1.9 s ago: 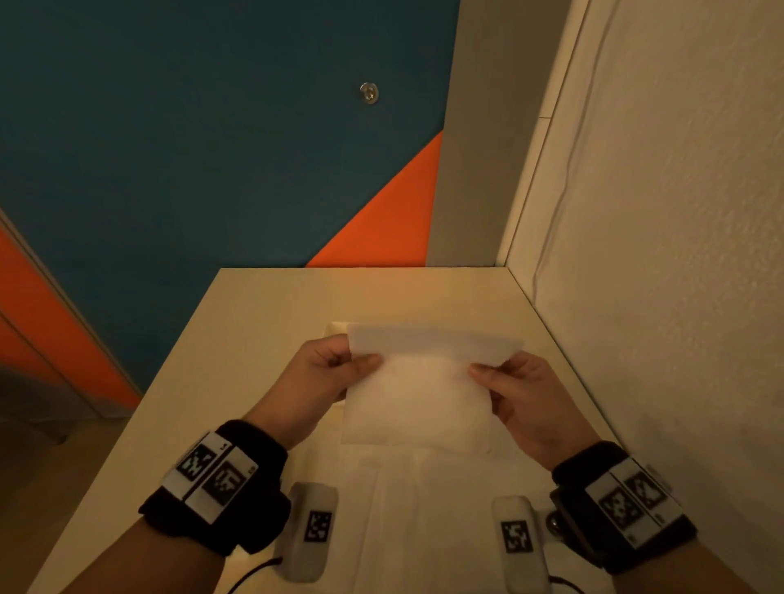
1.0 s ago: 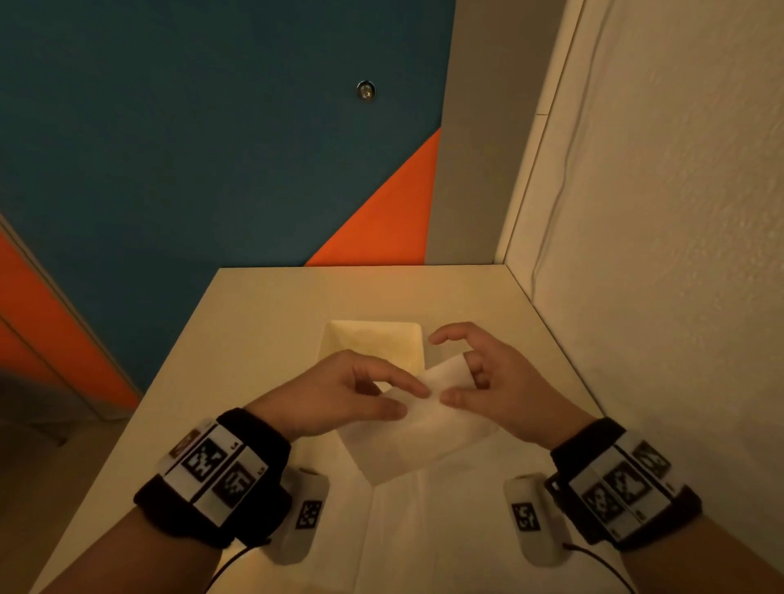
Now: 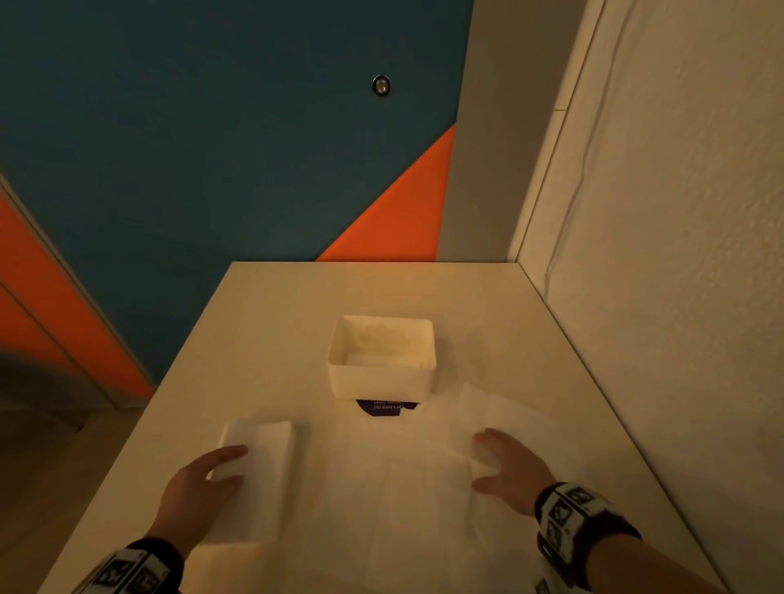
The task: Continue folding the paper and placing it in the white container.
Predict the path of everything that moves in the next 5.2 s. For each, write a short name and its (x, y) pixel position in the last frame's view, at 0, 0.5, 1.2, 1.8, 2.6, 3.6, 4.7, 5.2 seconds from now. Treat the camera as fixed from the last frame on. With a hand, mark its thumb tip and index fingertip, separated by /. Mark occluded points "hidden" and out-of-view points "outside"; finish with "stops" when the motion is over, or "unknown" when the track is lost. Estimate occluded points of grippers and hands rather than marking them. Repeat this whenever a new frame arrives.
white paper sheet: (255, 480) (255, 479) (248, 448) (248, 448) hidden hidden hidden hidden
white paper sheet: (505, 419) (503, 420) (445, 408) (430, 393) (455, 390) (418, 426) (253, 478) (274, 477)
left hand: (236, 478)/(247, 455) (231, 480)/(245, 455) (413, 403)/(419, 376) (385, 353)/(406, 345) (388, 352)/(408, 357) (408, 399)/(426, 378) (235, 477)/(250, 451) (296, 453)/(299, 431)
right hand: (470, 480)/(474, 428) (481, 454)/(476, 429) (446, 380)/(456, 398) (481, 354)/(477, 351) (494, 359)/(494, 366) (440, 380)/(435, 333) (489, 487)/(492, 421) (483, 404)/(485, 398)

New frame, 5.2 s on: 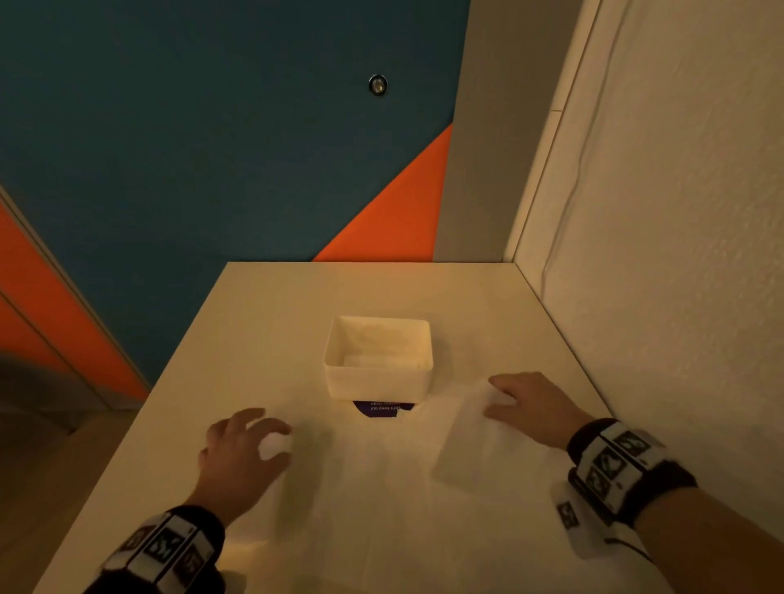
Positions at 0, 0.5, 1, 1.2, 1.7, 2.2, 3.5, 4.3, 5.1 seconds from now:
white paper sheet: (488, 443) (431, 372) (429, 380) (435, 363) (441, 373) (423, 425) (251, 482) (246, 453) hidden
white paper sheet: hidden hidden hidden hidden hidden hidden (464, 470) (410, 347) (435, 347)
left hand: (292, 456)/(295, 434) (408, 366)/(414, 359) (394, 342)/(409, 336) (384, 336)/(399, 317) (393, 361)/(400, 347) (416, 408)/(436, 383) (240, 482)/(246, 462) (390, 344)/(420, 361) (399, 336)/(409, 326)
right hand: (480, 406)/(482, 400) (464, 329)/(454, 309) (478, 360)/(458, 333) (487, 355)/(470, 339) (493, 341)/(491, 316) (436, 374)/(424, 318) (485, 428)/(475, 425) (393, 387)/(368, 366) (486, 344)/(468, 315)

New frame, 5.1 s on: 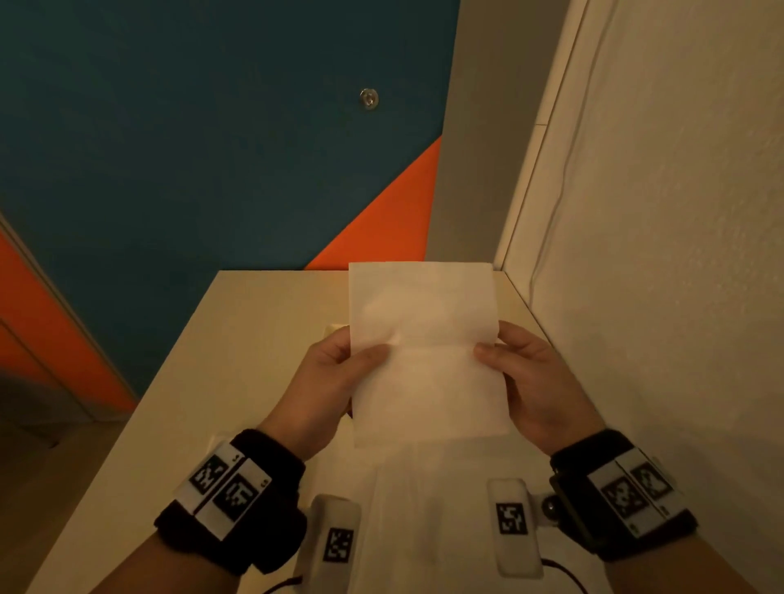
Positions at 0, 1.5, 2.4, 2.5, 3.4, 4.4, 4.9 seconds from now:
white paper sheet: (426, 353) (273, 470) (241, 492) (242, 491) (242, 491) hidden hidden
white paper sheet: hidden hidden (456, 472) (458, 472) (434, 378) (438, 360) (426, 402)
left hand: (391, 342)/(400, 333) (255, 456)/(267, 435) (219, 501)/(228, 469) (223, 499)/(228, 468) (402, 363)/(406, 342) (385, 345)/(398, 322) (423, 384)/(442, 366)
right hand: (475, 349)/(458, 322) (445, 482)/(446, 429) (455, 458)/(459, 428) (460, 443)/(463, 432) (473, 342)/(464, 325) (512, 313)/(495, 288) (447, 364)/(427, 293)

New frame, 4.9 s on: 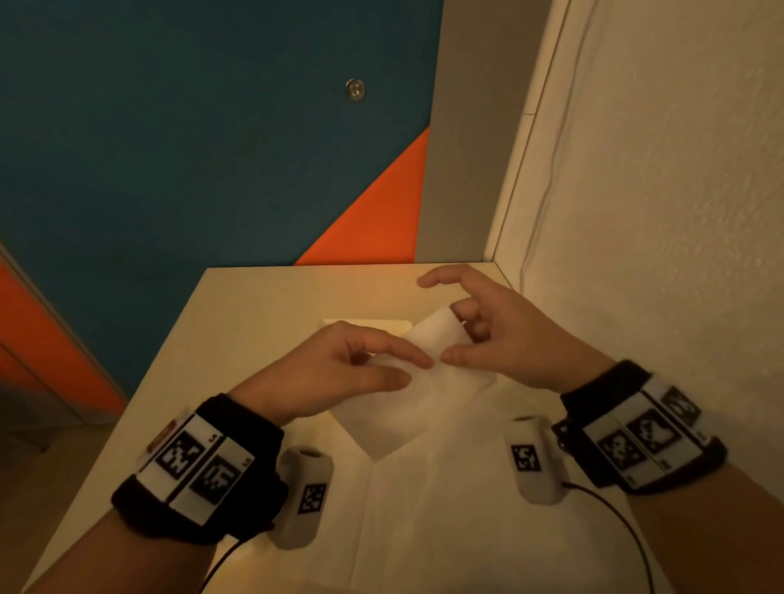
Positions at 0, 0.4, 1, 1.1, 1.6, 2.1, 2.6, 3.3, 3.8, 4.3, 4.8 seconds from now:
white paper sheet: (414, 392) (333, 399) (232, 494) (231, 492) (230, 493) (231, 465) (231, 465) hidden hidden hidden hidden
white paper sheet: hidden hidden hidden hidden (477, 459) (476, 443) (420, 383) (414, 359) (414, 362) (415, 400) (283, 432)
left hand: (413, 376)/(433, 357) (317, 390)/(336, 363) (218, 474)/(227, 445) (213, 471)/(226, 445) (204, 480)/(223, 444) (216, 480)/(223, 451) (387, 409)/(386, 420) (366, 338)/(387, 329) (370, 350)/(375, 320) (400, 378)/(418, 360) (275, 424)/(286, 400)
right hand: (437, 355)/(416, 285) (468, 398)/(453, 370) (498, 516)/(490, 477) (495, 506)/(489, 470) (497, 499)/(504, 484) (481, 412)/(497, 416) (450, 335)/(444, 338) (466, 344)/(452, 335) (481, 337)/(470, 314) (449, 356)/(441, 291) (471, 434)/(465, 407)

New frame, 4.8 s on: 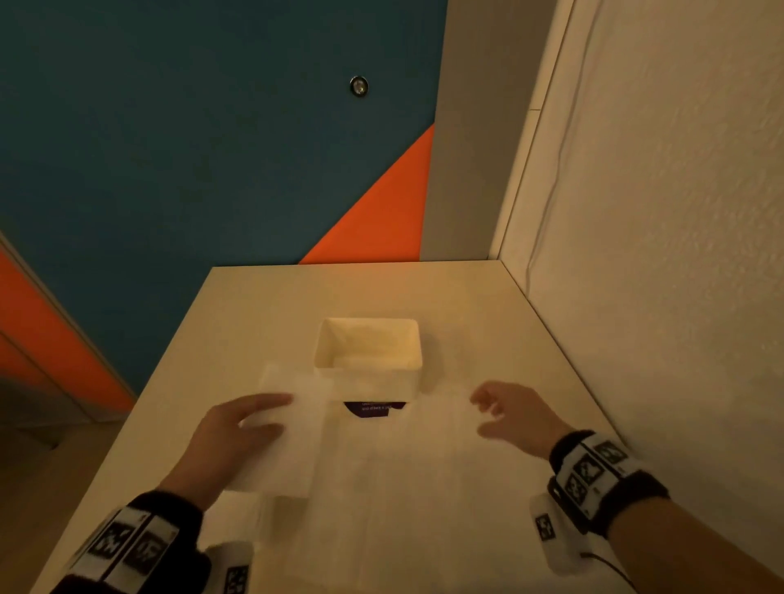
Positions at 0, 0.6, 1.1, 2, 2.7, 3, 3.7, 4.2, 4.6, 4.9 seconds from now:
white paper sheet: (289, 431) (239, 489) (240, 486) (233, 447) (233, 447) hidden hidden hidden hidden hidden
white paper sheet: hidden (474, 439) (475, 436) (414, 398) (399, 377) (417, 401) (422, 373) (421, 365) (415, 407) (351, 398)
left hand: (281, 423)/(292, 399) (221, 491)/(231, 465) (229, 484)/(240, 457) (389, 381)/(394, 376) (373, 355)/(404, 357) (376, 357)/(410, 366) (379, 348)/(383, 340) (376, 346)/(380, 315) (413, 398)/(429, 375) (340, 405)/(356, 376)
right hand: (478, 434)/(472, 407) (464, 475)/(458, 433) (472, 454)/(456, 437) (422, 372)/(426, 404) (429, 352)/(424, 332) (456, 348)/(443, 345) (497, 349)/(480, 357) (459, 355)/(448, 332) (432, 361)/(425, 355) (437, 372)/(437, 367)

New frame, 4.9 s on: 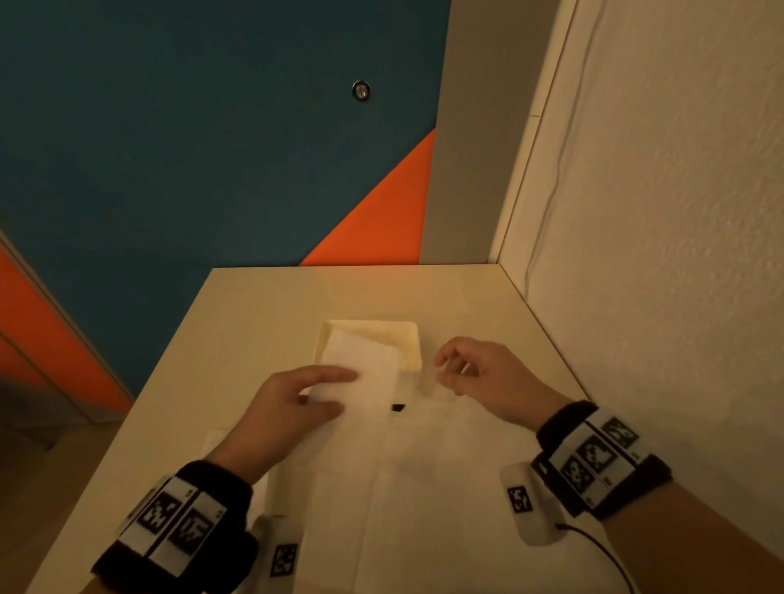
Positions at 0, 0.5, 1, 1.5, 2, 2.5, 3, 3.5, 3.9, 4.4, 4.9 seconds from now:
white paper sheet: (353, 398) (234, 490) (236, 488) (234, 478) (234, 478) (234, 478) hidden hidden hidden hidden hidden
white paper sheet: hidden hidden (494, 479) (492, 485) (451, 454) (418, 368) (417, 361) (423, 392) (426, 379) (427, 398) (394, 404)
left hand: (340, 407)/(356, 378) (220, 493)/(234, 468) (223, 493)/(236, 466) (237, 491)/(250, 455) (295, 453)/(305, 431) (371, 362)/(388, 357) (367, 348)/(386, 330) (369, 339)/(390, 348) (390, 364)/(397, 345) (393, 382)/(407, 367) (382, 408)/(393, 378)
right hand: (437, 375)/(437, 370) (498, 556)/(457, 458) (508, 556)/(483, 501) (506, 531)/(517, 519) (467, 409)/(466, 419) (459, 343)/(440, 330) (464, 358)/(445, 338) (466, 366)/(454, 371) (489, 332)/(459, 315) (452, 366)/(453, 294) (433, 359)/(428, 316)

